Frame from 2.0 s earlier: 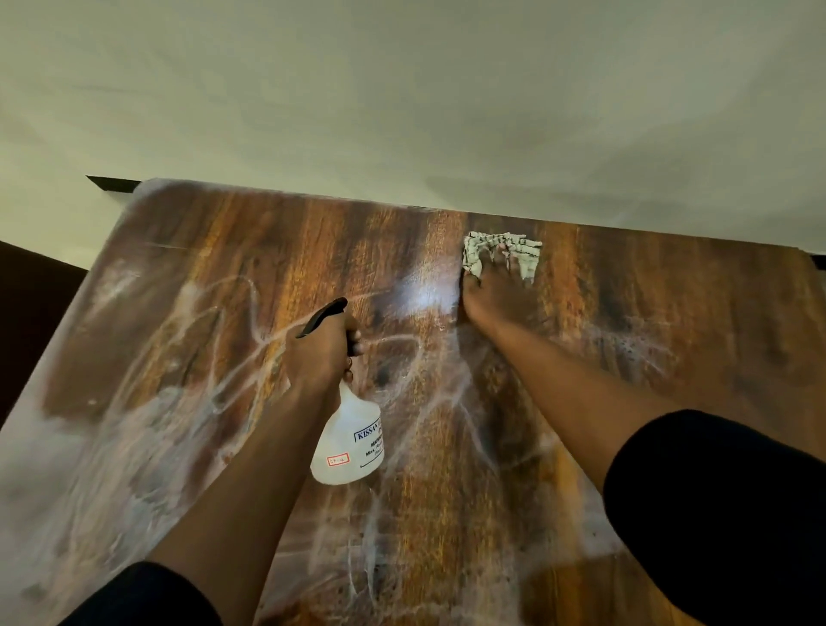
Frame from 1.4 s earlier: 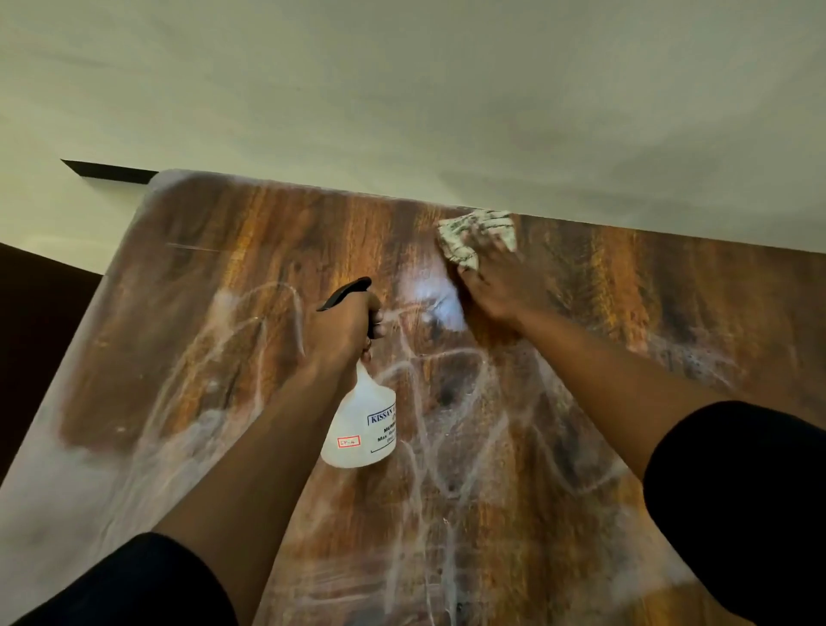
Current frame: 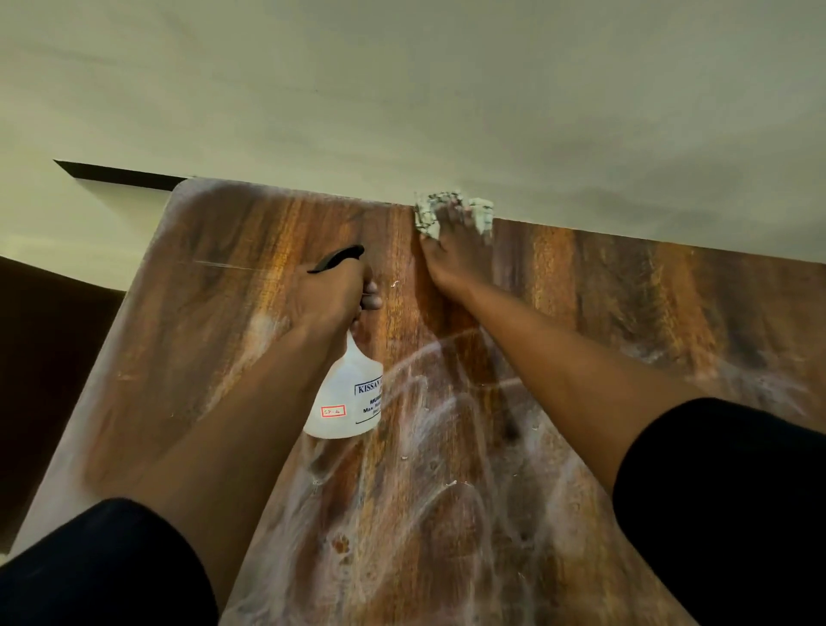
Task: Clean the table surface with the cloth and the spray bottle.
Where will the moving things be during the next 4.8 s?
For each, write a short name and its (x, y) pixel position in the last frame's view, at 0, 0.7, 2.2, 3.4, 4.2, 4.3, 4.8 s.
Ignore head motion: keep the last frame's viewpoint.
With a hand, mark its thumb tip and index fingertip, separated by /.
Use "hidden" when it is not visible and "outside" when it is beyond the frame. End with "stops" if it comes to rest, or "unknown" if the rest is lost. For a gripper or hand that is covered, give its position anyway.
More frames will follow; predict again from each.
white spray bottle with black trigger: (347, 374) (263, 379) (130, 395) (131, 412) (102, 497) (108, 505) (107, 567)
cream checked cloth: (453, 217) (429, 210) (172, 205) (166, 210) (112, 318) (114, 328) (243, 244)
left hand: (365, 278)/(371, 256) (260, 267)/(262, 275) (133, 286)/(129, 276) (122, 300)/(118, 290) (77, 376)/(88, 374) (79, 381)/(91, 380) (83, 430)/(90, 442)
right hand: (426, 233)/(441, 202) (402, 229)/(420, 195) (167, 237)/(159, 200) (161, 247)/(150, 211) (121, 369)/(91, 334) (128, 378)/(95, 346) (227, 282)/(231, 238)

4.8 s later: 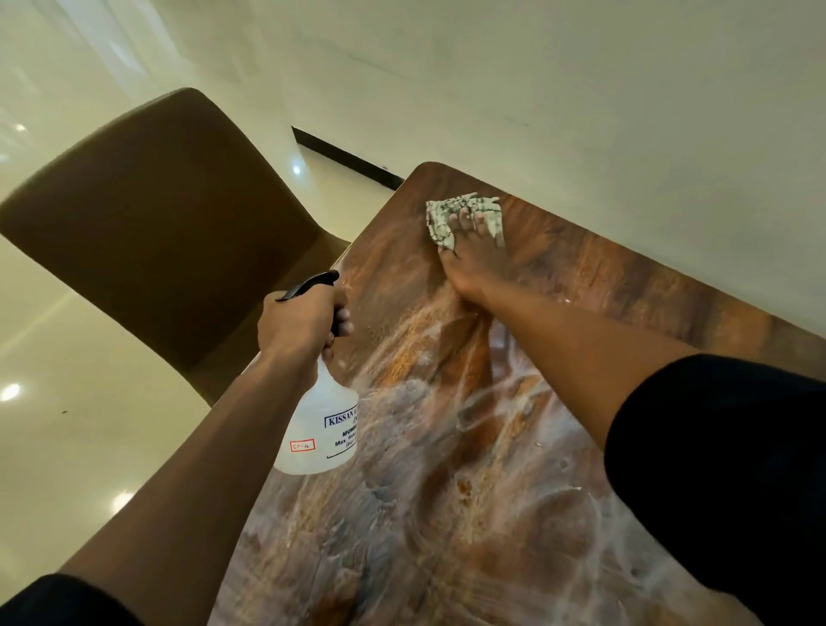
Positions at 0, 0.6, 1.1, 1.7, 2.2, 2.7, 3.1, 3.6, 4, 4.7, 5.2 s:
white spray bottle with black trigger: (321, 403) (329, 476) (290, 499) (270, 510) (254, 521) (232, 579) outside outside outside outside outside
cream checked cloth: (465, 219) (500, 261) (353, 304) (369, 239) (275, 330) (325, 290) (316, 365) (309, 382) (264, 460) (148, 516) (294, 325)
left hand: (343, 302)/(344, 312) (347, 357)/(351, 356) (305, 383)/(308, 384) (283, 388)/(285, 402) (268, 396)/(271, 409) (246, 437)/(252, 453) (242, 492)/(247, 515) (210, 552)/(212, 569) (190, 587)/(186, 571) outside (142, 603)/(135, 613)
right hand: (442, 244)/(454, 213) (490, 287)/(497, 258) (346, 344)/(337, 304) (355, 266)/(358, 234) (283, 362)/(270, 321) (316, 325)/(310, 286) (322, 407)/(314, 363) (306, 427)/(302, 379) (280, 512)/(262, 455) (150, 582)/(147, 514) (279, 360)/(289, 318)

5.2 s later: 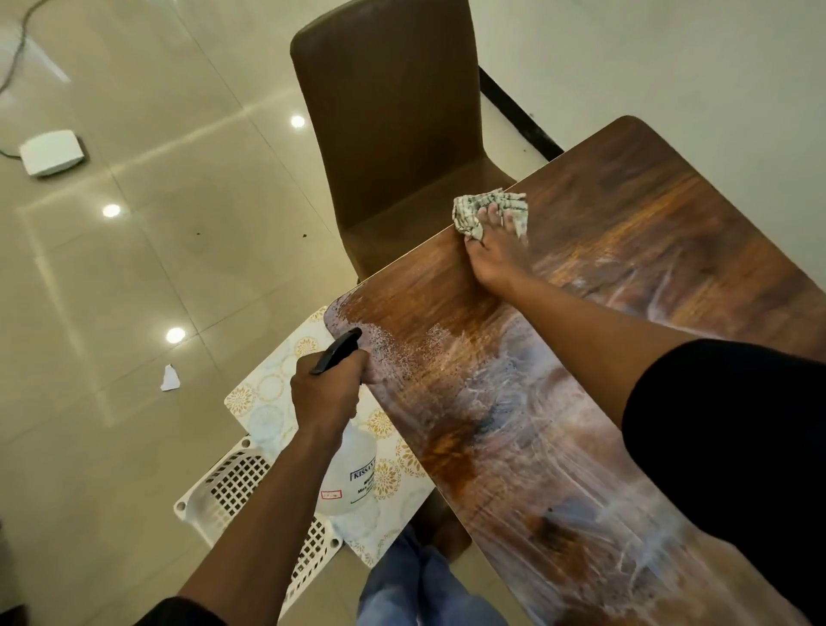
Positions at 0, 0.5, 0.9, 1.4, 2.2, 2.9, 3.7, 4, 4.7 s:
white spray bottle with black trigger: (348, 450) (344, 477) (350, 475) (331, 488) (325, 492) (356, 516) (346, 536) (347, 540) (342, 533)
cream checked cloth: (490, 214) (364, 297) (462, 239) (385, 308) (370, 302) (517, 286) (447, 372) (512, 386) (466, 448)
left hand: (362, 355)/(372, 354) (351, 374)/(360, 379) (349, 377)/(363, 385) (347, 388)/(351, 410) (331, 387)/(335, 389) (378, 407)/(383, 416) (373, 436)/(376, 456) (370, 442)/(373, 463) (377, 443)/(366, 469)
right hand: (471, 237)/(484, 208) (370, 330)/(359, 289) (443, 269)/(451, 235) (394, 347)/(380, 306) (362, 342)/(357, 297) (512, 319)/(514, 280) (455, 424)/(445, 370) (488, 431)/(499, 380) (474, 508)/(468, 451)

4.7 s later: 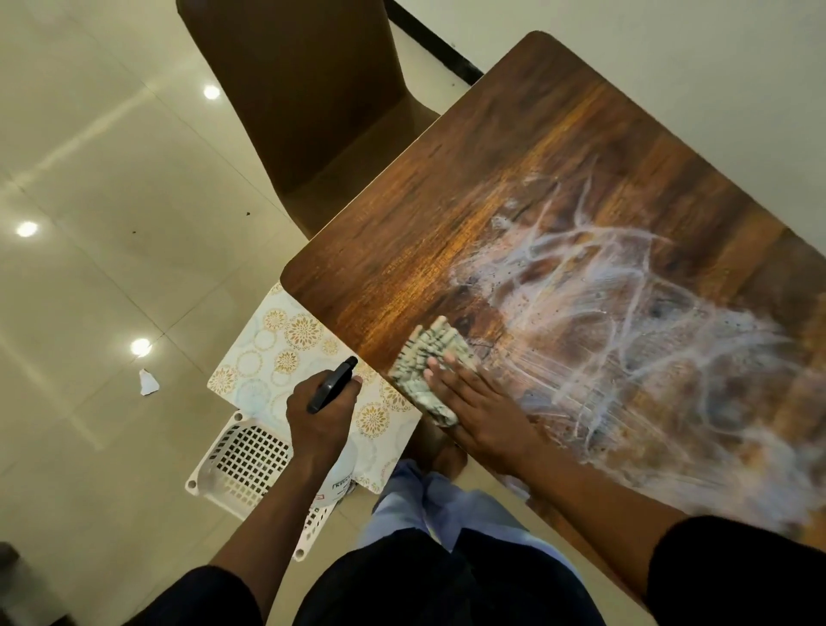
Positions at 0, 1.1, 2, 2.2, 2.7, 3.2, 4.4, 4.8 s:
white spray bottle with black trigger: (338, 457) (369, 484) (392, 573) (374, 552) (412, 528) (422, 528) (478, 565) (539, 599)
cream checked cloth: (434, 368) (416, 376) (451, 406) (409, 372) (533, 476) (575, 510) (664, 610) (600, 553)
left hand: (353, 378)/(348, 403) (382, 400)/(394, 413) (398, 463)/(419, 479) (386, 448)/(404, 464) (468, 458)/(459, 480) (485, 473)/(475, 491) (565, 527)/(548, 542) (608, 562)/(591, 584)
right hand: (449, 415)/(435, 369) (423, 426)/(404, 383) (438, 453)/(436, 404) (404, 416)/(397, 370) (523, 533)/(531, 479) (538, 549)/(570, 504) outside/(650, 592) (562, 590)/(584, 542)

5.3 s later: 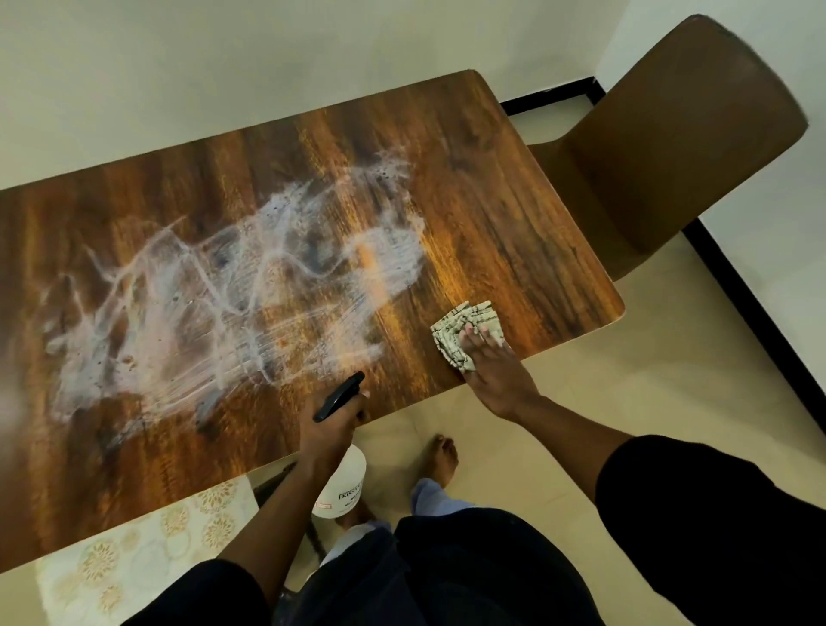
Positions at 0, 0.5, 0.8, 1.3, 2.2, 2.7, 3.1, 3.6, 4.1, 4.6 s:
white spray bottle with black trigger: (341, 470) (365, 463) (350, 468) (311, 476) (229, 445) (214, 445) (245, 438) (312, 383) (354, 341) (356, 323)
cream checked cloth: (467, 333) (408, 382) (427, 339) (389, 340) (369, 326) (370, 316) (410, 289) (424, 257) (412, 247) (448, 190)
left hand: (366, 394)/(369, 416) (383, 392)/(388, 409) (367, 393)/(372, 414) (322, 392)/(314, 403) (260, 360)/(258, 361) (258, 368)/(261, 378) (279, 359)/(284, 370) (332, 307)/(333, 311) (357, 268)/(354, 269) (361, 247)/(346, 254)
right hand: (468, 369)/(463, 331) (409, 426)/(393, 389) (435, 376)/(422, 338) (385, 380)/(382, 341) (356, 361)/(364, 321) (366, 350)/(370, 314) (394, 322)/(405, 288) (426, 290)/(423, 254) (414, 283)/(409, 248) (443, 219)/(444, 189)

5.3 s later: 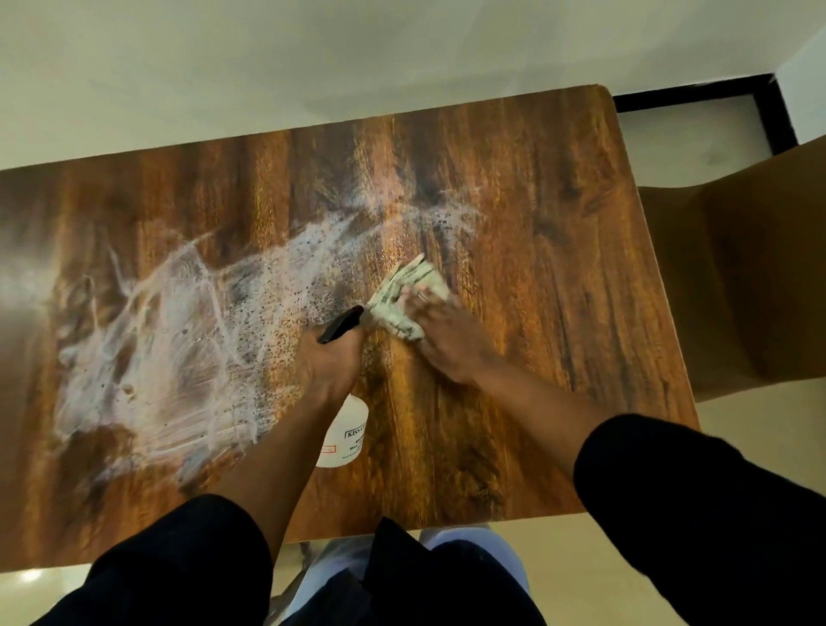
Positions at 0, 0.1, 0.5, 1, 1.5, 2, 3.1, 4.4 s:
white spray bottle with black trigger: (343, 418) (347, 413) (363, 391) (353, 375) (333, 383) (317, 427) (248, 497) (210, 558)
cream checked cloth: (409, 297) (435, 262) (453, 224) (431, 212) (375, 217) (405, 234) (412, 308) (344, 420)
left hand: (360, 321)/(368, 326) (363, 318)/(366, 323) (382, 307)/(377, 317) (366, 290)/(366, 310) (337, 298)/(341, 309) (317, 342)/(321, 358) (253, 408)/(257, 416) (221, 468)/(225, 473)
right hand: (414, 341)/(404, 301) (435, 306)/(431, 266) (435, 261)/(444, 223) (426, 248)/(427, 215) (364, 255)/(366, 216) (402, 273)/(402, 234) (399, 341)/(409, 306) (325, 463)/(335, 415)

